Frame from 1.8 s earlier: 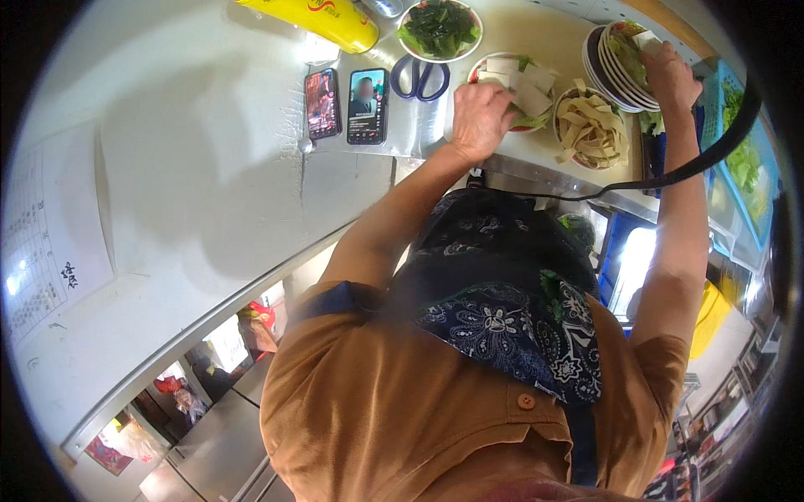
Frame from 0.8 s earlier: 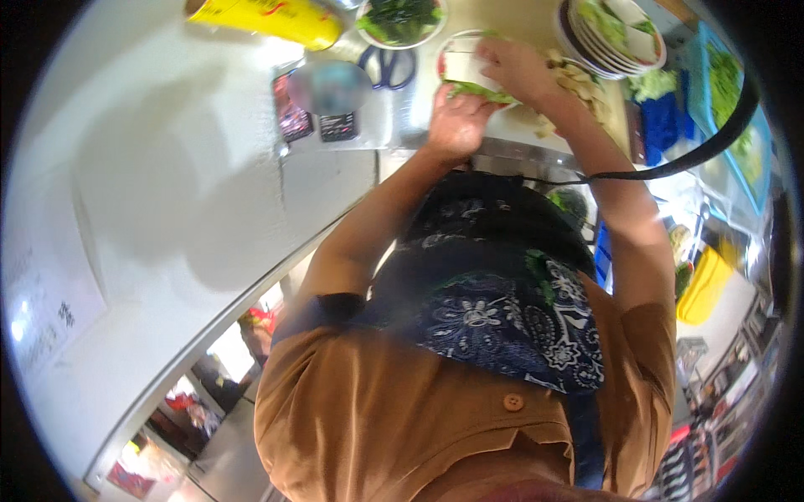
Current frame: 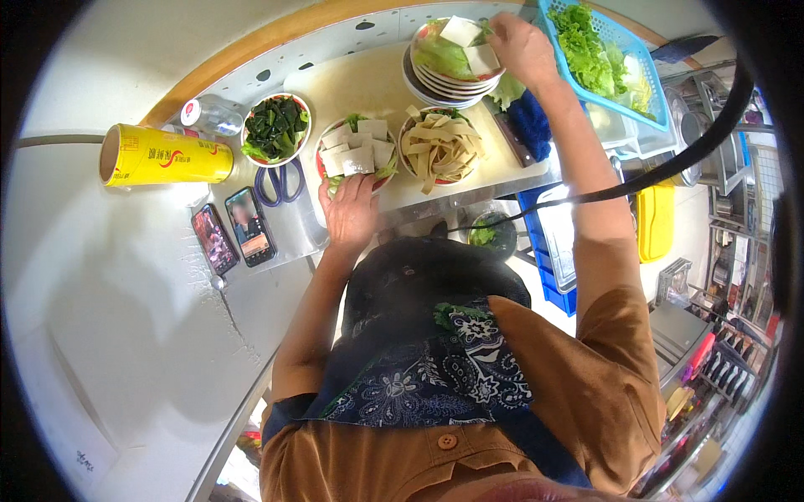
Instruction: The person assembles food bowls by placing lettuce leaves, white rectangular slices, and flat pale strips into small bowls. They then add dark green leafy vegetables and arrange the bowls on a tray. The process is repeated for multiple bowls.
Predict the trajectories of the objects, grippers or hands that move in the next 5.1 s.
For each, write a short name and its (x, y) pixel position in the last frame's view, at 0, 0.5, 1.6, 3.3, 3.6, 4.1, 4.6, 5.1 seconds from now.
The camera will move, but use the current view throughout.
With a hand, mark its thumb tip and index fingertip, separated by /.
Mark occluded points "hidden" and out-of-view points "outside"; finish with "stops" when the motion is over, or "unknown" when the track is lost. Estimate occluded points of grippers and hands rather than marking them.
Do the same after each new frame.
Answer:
white rectangular slice: (481, 59) (476, 53) (476, 32) hidden (352, 170) stops
left hand: (375, 196)/(372, 177) (379, 195)/(375, 176) (385, 193)/(380, 173) (365, 212)/(369, 195) (355, 207)/(358, 195) (353, 190)/(351, 172) (362, 189)/(357, 171) (362, 190)/(358, 171)
right hand: (487, 37)/(490, 25) (480, 53)/(488, 42) (484, 46)/(489, 31) (361, 185)/(352, 177) (395, 133)/(384, 121) (477, 36)/(478, 20) (470, 28)/(473, 9) (466, 27)/(468, 8)

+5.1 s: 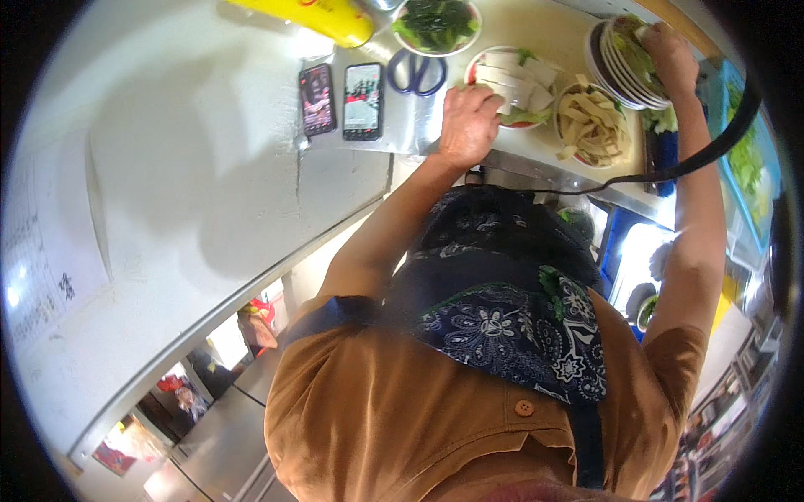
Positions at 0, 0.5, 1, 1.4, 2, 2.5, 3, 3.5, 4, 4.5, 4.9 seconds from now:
white rectangular slice: (643, 34) (644, 38) (636, 38) hidden hidden hidden hidden (663, 22) (542, 72) (508, 103) (508, 103)
left hand: (494, 121)/(500, 102) (486, 119)/(489, 100) (495, 109)/(506, 91) (530, 97)/(541, 84) (523, 108)/(532, 95) (517, 110)/(527, 96) (513, 110)/(521, 96) (509, 112)/(516, 100) (482, 110)/(489, 94) (489, 109)/(493, 89) (492, 110)/(495, 89)
right hand: (649, 39)/(657, 26) (652, 46)/(666, 29) (640, 30)/(646, 27) (644, 38)/(648, 32) (647, 31)/(642, 14) (654, 44)/(639, 13) (654, 47)/(649, 26) (667, 35)/(663, 15) (554, 83)/(542, 70) (525, 103)/(521, 91) (524, 102)/(521, 92)

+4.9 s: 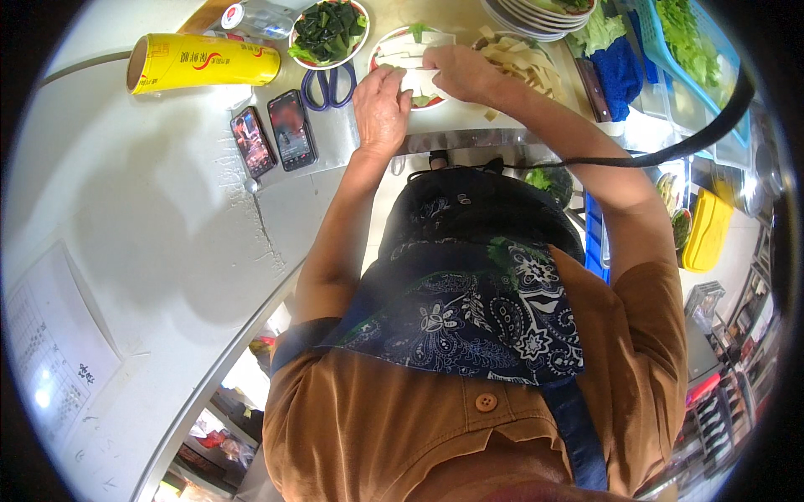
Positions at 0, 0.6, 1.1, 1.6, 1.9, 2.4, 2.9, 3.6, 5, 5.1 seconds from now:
white rectangular slice: hidden hidden hidden hidden hidden (386, 100) (393, 100) (393, 97) (404, 97) (411, 95)
white rectangular slice: (422, 82) (449, 58) (448, 57) (443, 49) (447, 47) hidden hidden hidden hidden hidden
left hand: (408, 94)/(403, 73) (415, 87)/(408, 62) (429, 85)/(414, 64) (429, 88)/(419, 60) (425, 93)/(421, 69) (390, 109)/(376, 94) (394, 110)/(380, 96) (397, 107)/(382, 92) (408, 104)/(397, 88) (412, 100)/(401, 85)
right hand: (437, 75)/(432, 66) (459, 54)/(460, 41) (456, 51)/(458, 42) (454, 37)/(446, 24) (456, 40)/(451, 30) (422, 70)/(413, 64) (423, 64)/(423, 54) (425, 68)/(421, 61) (430, 69)/(414, 71) (427, 71)/(411, 71)

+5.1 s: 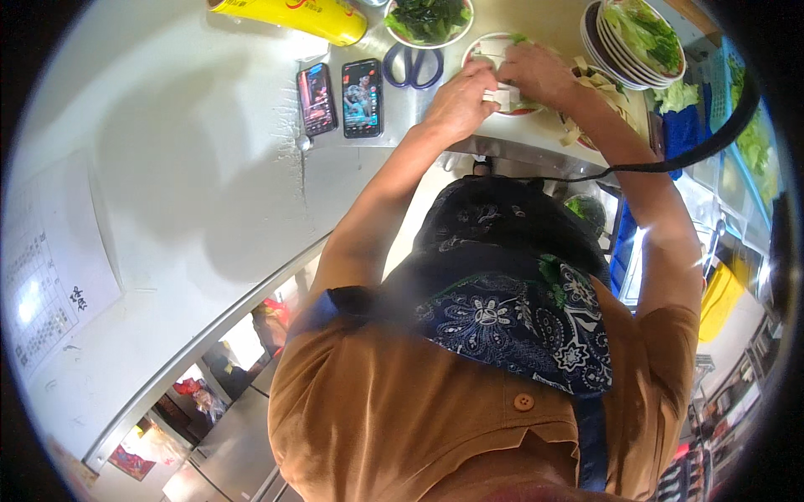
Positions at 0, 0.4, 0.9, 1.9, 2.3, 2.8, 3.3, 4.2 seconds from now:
white rectangular slice: (498, 99) (502, 100) (500, 107) (493, 98) (490, 93) (494, 89) (509, 79) (527, 90)
left hand: (497, 104)/(491, 87) (497, 108)/(493, 90) (488, 116)/(489, 99) (485, 105)/(481, 88) (486, 99)/(480, 81) (486, 95)/(480, 81) (493, 80)/(489, 65) (511, 96)/(521, 66)
right hand: (515, 80)/(499, 76) (514, 65)/(513, 59) (518, 85)/(517, 84) (523, 99)/(526, 100) (517, 94)/(516, 92) (525, 79)/(527, 72) (655, 216)/(659, 214) (608, 237)/(608, 232)

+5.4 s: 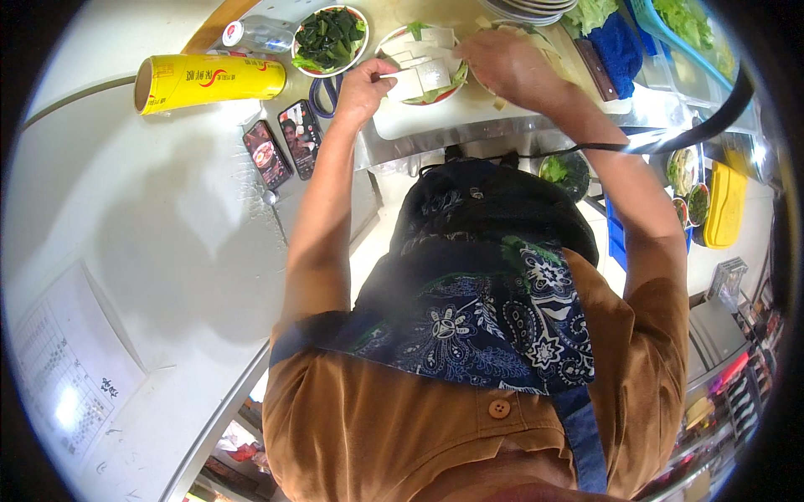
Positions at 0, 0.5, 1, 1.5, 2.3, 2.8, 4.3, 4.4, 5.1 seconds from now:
red-rimmed bowl of white slices on lettuce: (421, 63) (421, 63) (421, 63) (421, 63) (421, 63) (420, 64) (404, 70) stops
white rectangular slice: (406, 84) (406, 84) (406, 84) (406, 84) (406, 84) (404, 83) (387, 87) stops
left hand: (393, 82)/(393, 74) (403, 77)/(401, 67) (399, 76)/(400, 68) (406, 75)/(407, 65) (414, 97)/(391, 72) (404, 99)/(379, 77) (466, 128)/(468, 116) (482, 112)/(484, 107) (488, 92)/(476, 91)
right hand: (477, 64)/(465, 50) (447, 82)/(431, 58) (451, 72)/(439, 58) (450, 76)/(440, 60) (456, 74)/(445, 56) (471, 52)/(466, 40) (521, 73)/(537, 23) (527, 66)/(547, 25) (546, 55)/(538, 51)

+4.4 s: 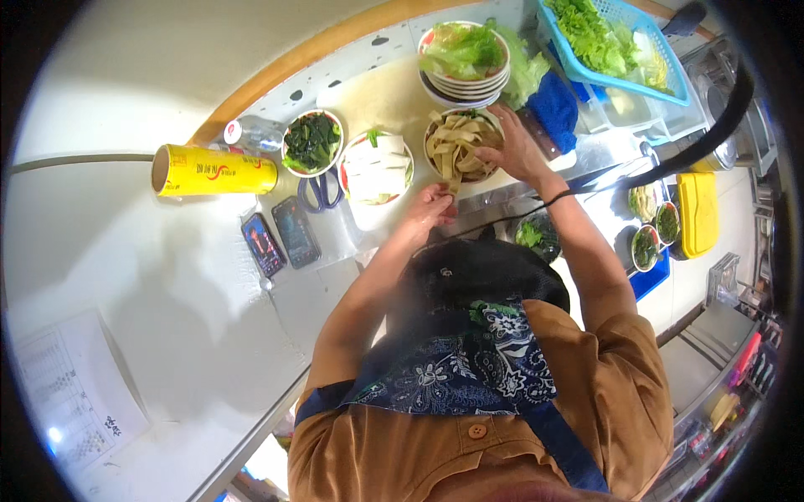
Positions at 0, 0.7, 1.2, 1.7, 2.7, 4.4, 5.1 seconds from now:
red-rimmed bowl of white slices on lettuce: (376, 167) (376, 167) (376, 167) (376, 167) (351, 174) (309, 236) (291, 209)
bowl of flat pale strips: (462, 146) (457, 147) (452, 149) (438, 150) (429, 145) stops
bowl of pale sticks with greens: (643, 201) (643, 201) (643, 201) (643, 201) (637, 199) (374, 75) (341, 81)
white rectangular slice: (363, 183) (363, 183) (363, 183) hidden hidden (297, 254) (274, 223)
left hand: (447, 196)/(449, 191) (449, 178)/(439, 178) (442, 185)/(440, 198) (423, 185)/(423, 185) (343, 203)/(355, 197) (324, 265)/(315, 242) (300, 241)/(295, 218)
right hand: (477, 148)/(490, 105) (493, 133)/(488, 130) (482, 142)/(474, 141) (467, 146)/(460, 142) (620, 211)/(618, 209) (421, 74)/(413, 69) (355, 85)/(354, 78)

